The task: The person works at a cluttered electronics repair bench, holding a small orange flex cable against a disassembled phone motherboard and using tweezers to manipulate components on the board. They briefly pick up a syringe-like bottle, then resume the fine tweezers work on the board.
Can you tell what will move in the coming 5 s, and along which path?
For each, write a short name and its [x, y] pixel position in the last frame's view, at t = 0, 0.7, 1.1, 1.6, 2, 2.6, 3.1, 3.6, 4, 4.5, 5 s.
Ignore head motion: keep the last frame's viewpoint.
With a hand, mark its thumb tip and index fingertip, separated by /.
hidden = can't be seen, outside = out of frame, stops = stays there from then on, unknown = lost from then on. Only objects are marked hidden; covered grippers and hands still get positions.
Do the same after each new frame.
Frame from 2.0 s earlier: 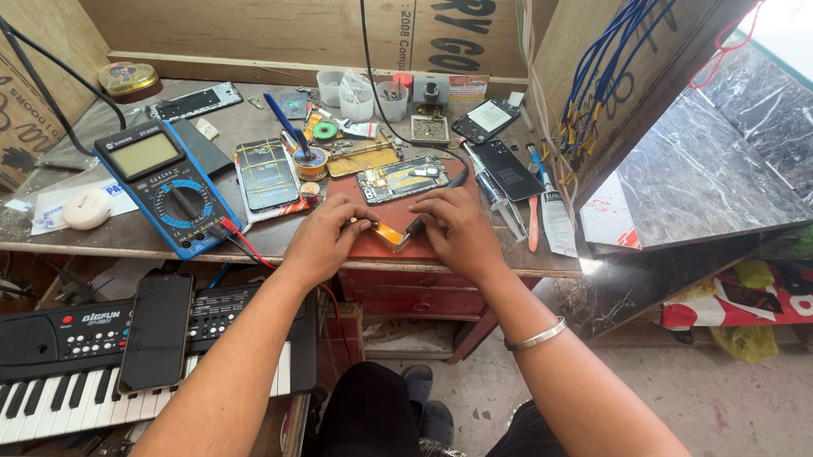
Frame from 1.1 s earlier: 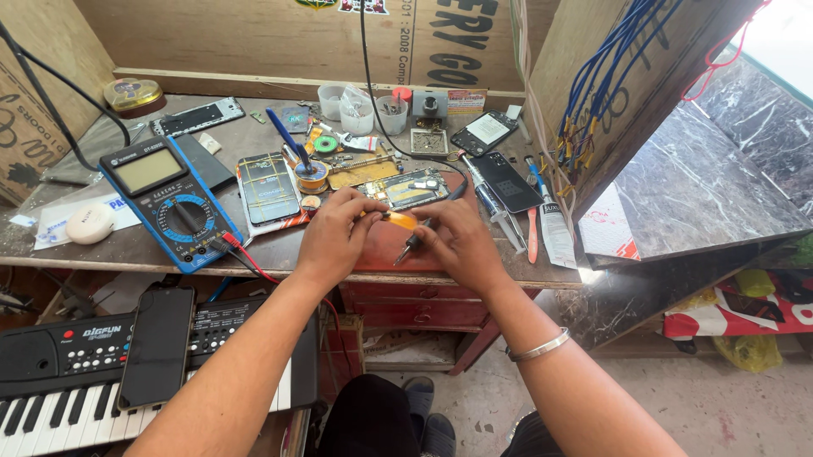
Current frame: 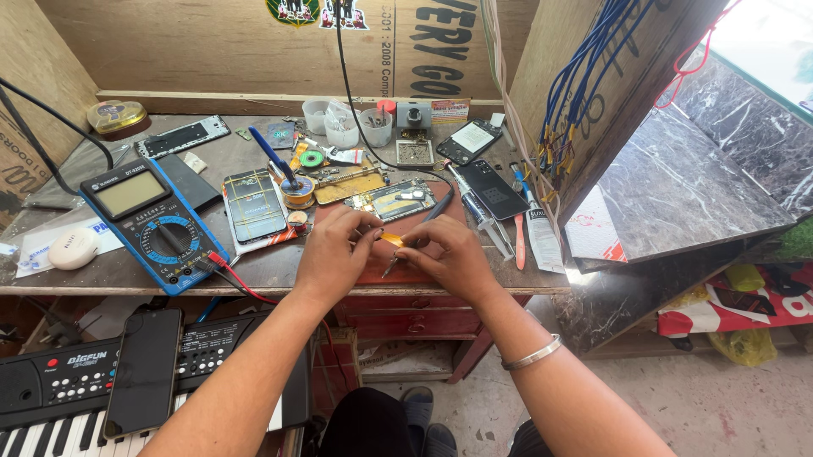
orange flex cable: [391, 239] [374, 254] [376, 252] [377, 252] [383, 239] [385, 227] [393, 228] [393, 230] [395, 229] [398, 245] [395, 246]
left hand: [377, 232]/[377, 224] [362, 240]/[357, 239] [362, 241]/[358, 239] [361, 240]/[358, 238] [368, 226]/[364, 222] [379, 232]/[373, 225] [389, 239]/[385, 231] [390, 241]/[386, 231] [391, 240]/[387, 231] [386, 252]/[388, 228] [379, 251]/[394, 223]
right hand: [403, 254]/[408, 240] [409, 241]/[413, 230] [410, 239]/[413, 231] [411, 239]/[414, 232] [402, 252]/[399, 235] [404, 259]/[397, 224] [412, 243]/[405, 227] [412, 245]/[405, 230] [413, 244]/[406, 228] [414, 244]/[428, 240] [415, 247]/[428, 243]

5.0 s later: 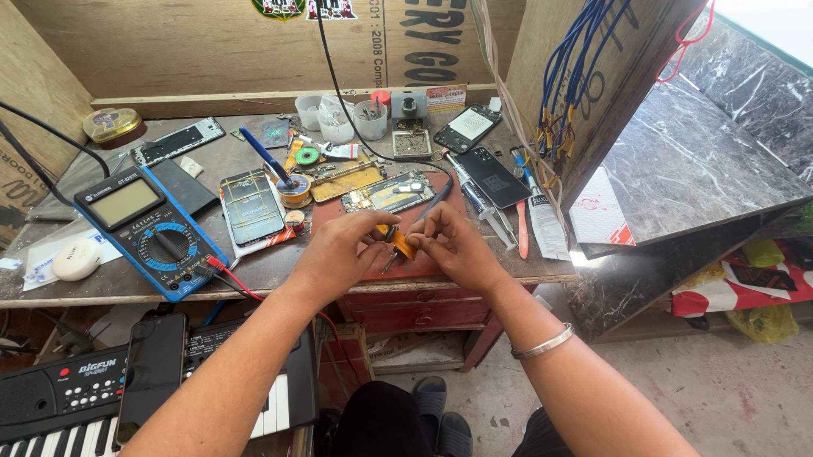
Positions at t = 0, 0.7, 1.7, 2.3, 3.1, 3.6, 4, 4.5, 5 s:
orange flex cable: [398, 240] [386, 246] [383, 246] [380, 255] [378, 253] stops
left hand: [381, 245]/[395, 217] [362, 249]/[373, 226] [367, 246]/[379, 231] [355, 247]/[365, 240] [350, 245]/[362, 239] [350, 243]/[357, 242] [352, 240]/[356, 238] [355, 246]/[364, 237] [354, 248]/[358, 237]
right hand: [418, 239]/[430, 235] [409, 249]/[422, 241] [408, 254]/[404, 245] [410, 256]/[404, 249] [417, 249]/[412, 242] stops

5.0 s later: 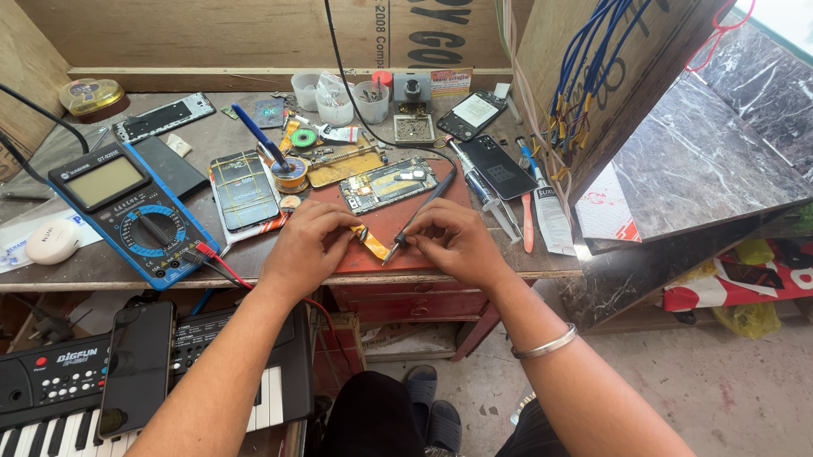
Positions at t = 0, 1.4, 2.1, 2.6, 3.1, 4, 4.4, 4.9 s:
left hand: [350, 236]/[354, 225] [360, 254]/[366, 244] [360, 254]/[367, 248] [358, 255]/[369, 248] stops

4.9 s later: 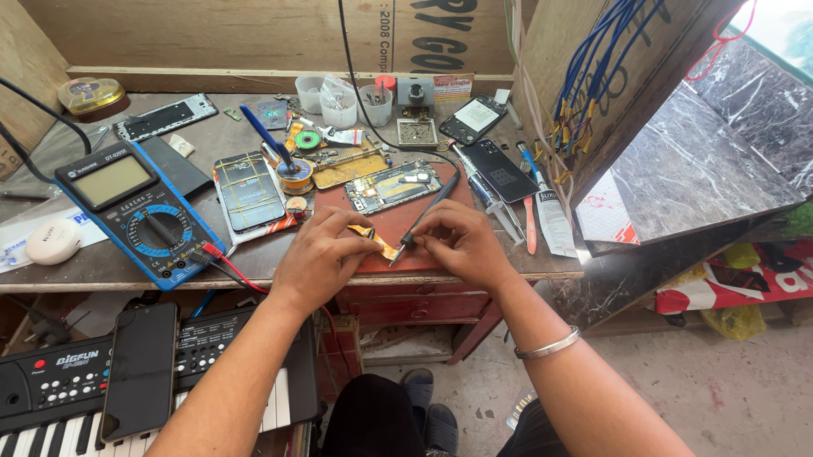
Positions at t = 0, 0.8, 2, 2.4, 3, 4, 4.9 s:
metal tweezers: hidden hidden hidden hidden [508, 204] [533, 212] [496, 336]
left hand: [363, 253]/[377, 250] [376, 248]/[385, 241] [330, 224]/[338, 214] [341, 214]/[336, 213] [349, 214]/[339, 217] stops
right hand: [425, 241]/[419, 234] [439, 232]/[435, 226] [435, 222]/[433, 213] [507, 199]/[508, 183] [509, 209]/[511, 199] [548, 210]/[544, 211] [475, 346]/[461, 329]

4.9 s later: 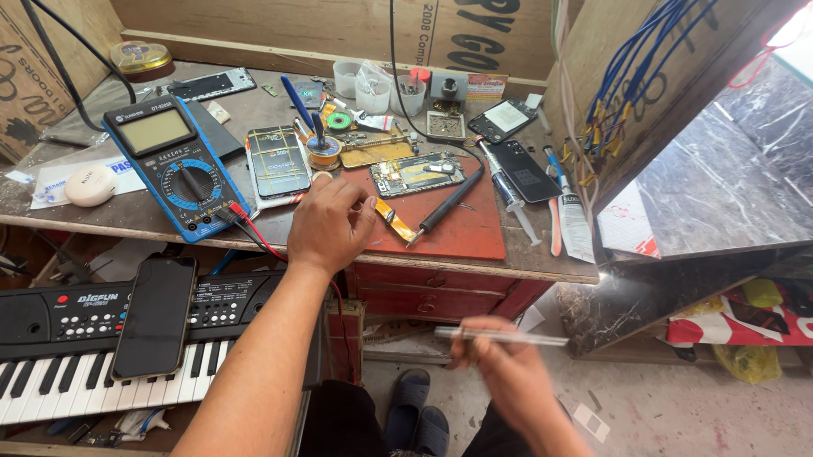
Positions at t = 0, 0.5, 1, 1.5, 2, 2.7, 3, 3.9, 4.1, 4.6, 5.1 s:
metal tweezers: [502, 336] [494, 224] [486, 231] stops
left hand: [372, 200]/[363, 205] [366, 211]/[357, 215] [367, 212]/[355, 226] [394, 234]/[362, 238] [396, 242]/[361, 243] [396, 238]/[362, 242] [395, 238]/[361, 243] [397, 241]/[361, 243] [397, 240]/[361, 242] [380, 238]/[389, 209] [385, 230]/[393, 212]
right hand: [480, 344]/[467, 326] [461, 232]/[454, 224] [455, 243]/[454, 237] stops

